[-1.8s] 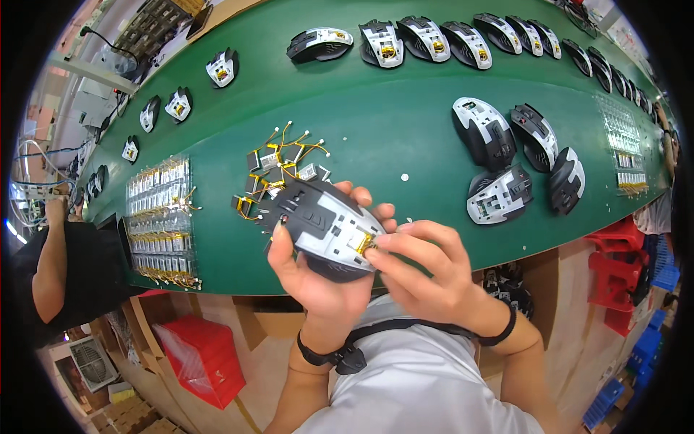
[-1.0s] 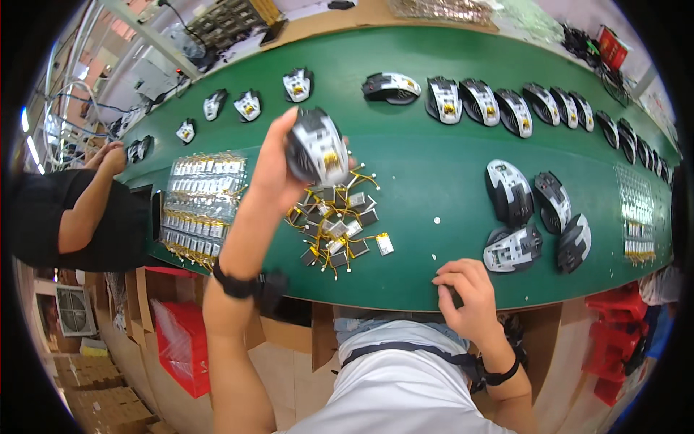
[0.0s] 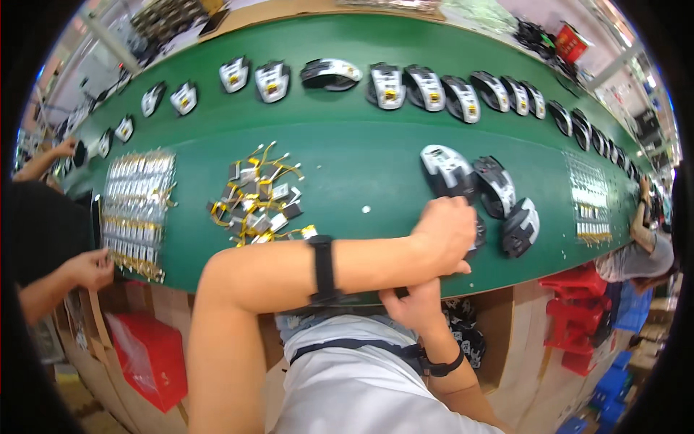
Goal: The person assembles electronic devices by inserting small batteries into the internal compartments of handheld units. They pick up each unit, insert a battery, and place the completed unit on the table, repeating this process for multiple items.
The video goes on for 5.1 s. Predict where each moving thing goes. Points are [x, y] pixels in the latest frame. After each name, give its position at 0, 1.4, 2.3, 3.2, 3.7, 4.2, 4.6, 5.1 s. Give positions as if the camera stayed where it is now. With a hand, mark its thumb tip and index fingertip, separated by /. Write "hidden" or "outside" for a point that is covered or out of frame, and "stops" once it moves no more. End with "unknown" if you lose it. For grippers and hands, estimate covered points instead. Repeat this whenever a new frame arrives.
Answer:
black and silver computer mouse: [475, 231] [254, 227] [291, 242] [309, 237] [270, 240] [260, 249] [268, 243] [276, 224]
small battery with yellow wires: hidden [353, 306] hidden hidden [358, 268] [336, 276] [345, 252] [357, 219]
left hand: [462, 266]/[451, 224] [261, 264]/[267, 178] [241, 224]/[299, 179] [263, 220]/[323, 201] [216, 267]/[256, 178] [203, 279]/[244, 182] [216, 248]/[262, 179] [229, 220]/[269, 175]
right hand: [385, 280]/[383, 265] [348, 279]/[345, 283] [363, 289]/[360, 279] [354, 288]/[351, 282] [325, 281]/[318, 275] [313, 286]/[307, 282] [312, 280]/[305, 276] [347, 235]/[351, 193]

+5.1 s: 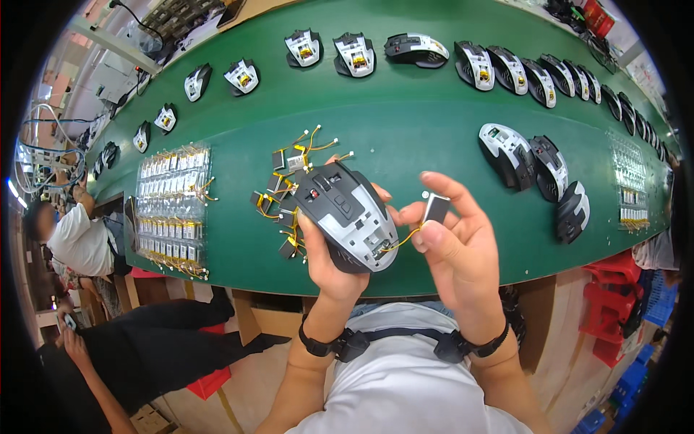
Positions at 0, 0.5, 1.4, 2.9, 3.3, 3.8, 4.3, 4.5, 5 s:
black and silver computer mouse: [347, 217] [351, 208] [374, 207] [355, 188] [343, 191] [254, 142] [228, 88] [241, 80] [241, 80]
black and silver computer mouse: [507, 155] [507, 155] [507, 155] [507, 155] [507, 155] [507, 155] [507, 155] [507, 155] [441, 137]
small battery with yellow wires: [436, 209] [376, 233] [393, 238] [379, 204] [368, 213] [266, 156] hidden hidden hidden
left hand: [290, 215]/[330, 161] [302, 195]/[355, 166] [322, 191]/[383, 171] [298, 187]/[350, 159] [291, 189]/[338, 158] [216, 122]/[255, 109] [222, 74]/[211, 66] [441, 97]/[435, 73] [401, 151]/[455, 149]
right hand: [428, 229]/[426, 181] [398, 252]/[384, 224] [414, 255]/[412, 243] [400, 246]/[385, 221] [400, 240]/[386, 221] [441, 251]/[437, 232] [440, 252]/[438, 245] [452, 249]/[450, 243] [450, 252]/[448, 248]

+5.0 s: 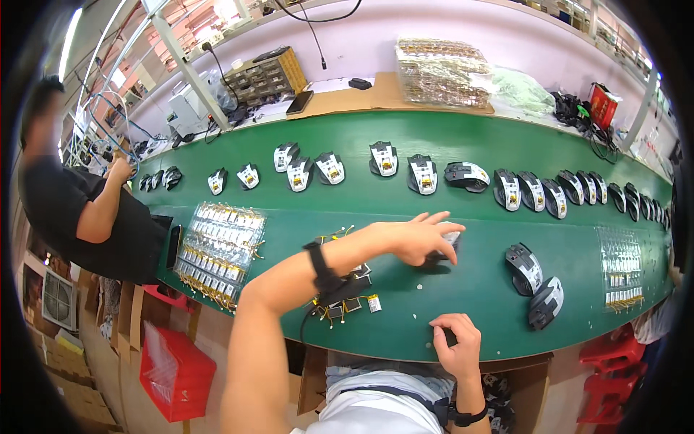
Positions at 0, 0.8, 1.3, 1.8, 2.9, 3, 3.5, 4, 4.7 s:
black and silver computer mouse: [442, 245] [277, 245] [294, 301] [330, 293] [364, 319] [363, 323] [370, 327] [373, 330] [356, 293]
left hand: [414, 254]/[455, 256] [249, 239]/[300, 214] [271, 305]/[303, 282] [299, 288]/[341, 282] [365, 348]/[374, 293] [363, 355]/[373, 296] [366, 364]/[383, 299] [368, 365]/[386, 302] [355, 326]/[353, 267]
right hand: [440, 329]/[438, 325] [396, 296]/[396, 290] [391, 261]/[392, 256] [399, 273]/[390, 270] [392, 312]/[399, 311] [391, 315]/[399, 312] [395, 318]/[404, 318] [399, 323]/[408, 326] [401, 301]/[403, 301]

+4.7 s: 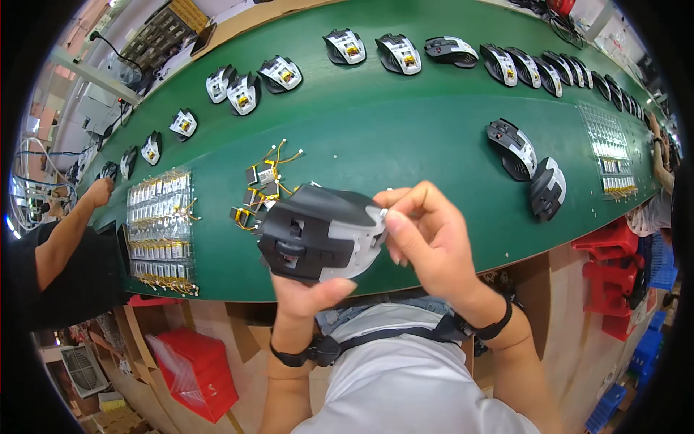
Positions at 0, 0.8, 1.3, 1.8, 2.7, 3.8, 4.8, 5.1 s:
black and silver computer mouse: [322, 233] [316, 275] [325, 276] [318, 252] [304, 227] [321, 229] [289, 224] [310, 224]
small battery with yellow wires: hidden [396, 266] [400, 266] [398, 260] [402, 243] [356, 257] [333, 232] [352, 243]
left hand: [339, 278]/[309, 190] [359, 338]/[256, 219] [376, 337]/[276, 225] [346, 323]/[286, 193] [317, 260]/[296, 168] [312, 218]/[348, 190] [273, 222]/[303, 180] [299, 216]/[327, 181]
right hand: [390, 221]/[392, 219] [360, 267]/[376, 265] [361, 263]/[378, 264] [360, 254]/[367, 244] [391, 247]/[389, 238] [371, 271]/[362, 250] [359, 254]/[345, 242] [379, 253]/[363, 247]

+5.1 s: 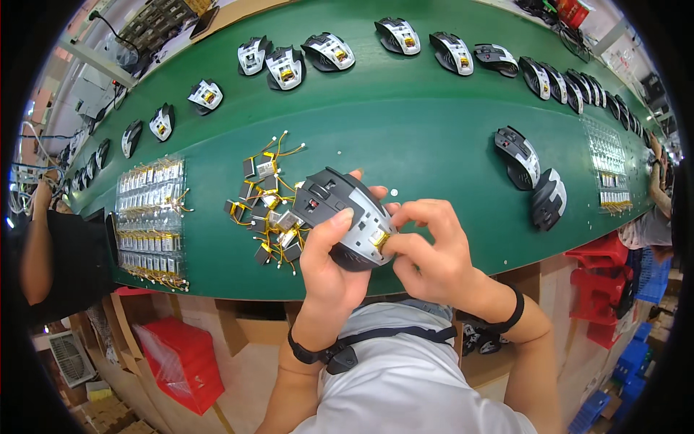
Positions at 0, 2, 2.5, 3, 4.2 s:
black and silver computer mouse: [346, 218] hidden [262, 74] stops
black and silver computer mouse: [254, 55] [260, 30] [132, 195] [205, 242] [289, 219]
left hand: [334, 209]/[357, 174] [277, 36]/[237, 34] [100, 237]/[144, 155] [169, 258]/[203, 209] [274, 233]/[292, 178]

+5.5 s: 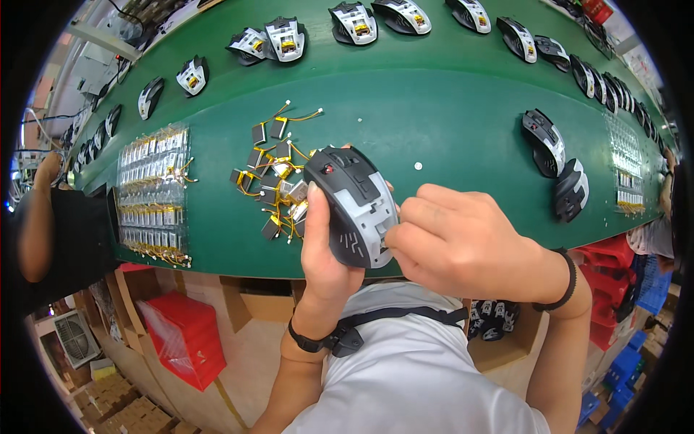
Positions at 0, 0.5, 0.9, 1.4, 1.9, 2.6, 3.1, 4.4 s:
black and silver computer mouse: [351, 206] [346, 205] [345, 208] [345, 208] [338, 211] [338, 232] [347, 249] [357, 205]
small battery with yellow wires: hidden hidden hidden hidden hidden [403, 289] hidden [390, 241]
left hand: [298, 189]/[355, 157] [294, 189]/[355, 159] [294, 189]/[352, 161] [297, 190]/[351, 166] [281, 199]/[337, 167] [269, 248]/[309, 152] [287, 264]/[303, 161] [303, 192]/[361, 154]
right hand: [418, 250]/[424, 244] [416, 257]/[422, 253] [409, 250]/[413, 241] [410, 251]/[416, 248] [399, 250]/[389, 240] [400, 266]/[392, 253] [391, 275]/[379, 263] [392, 265]/[396, 231]

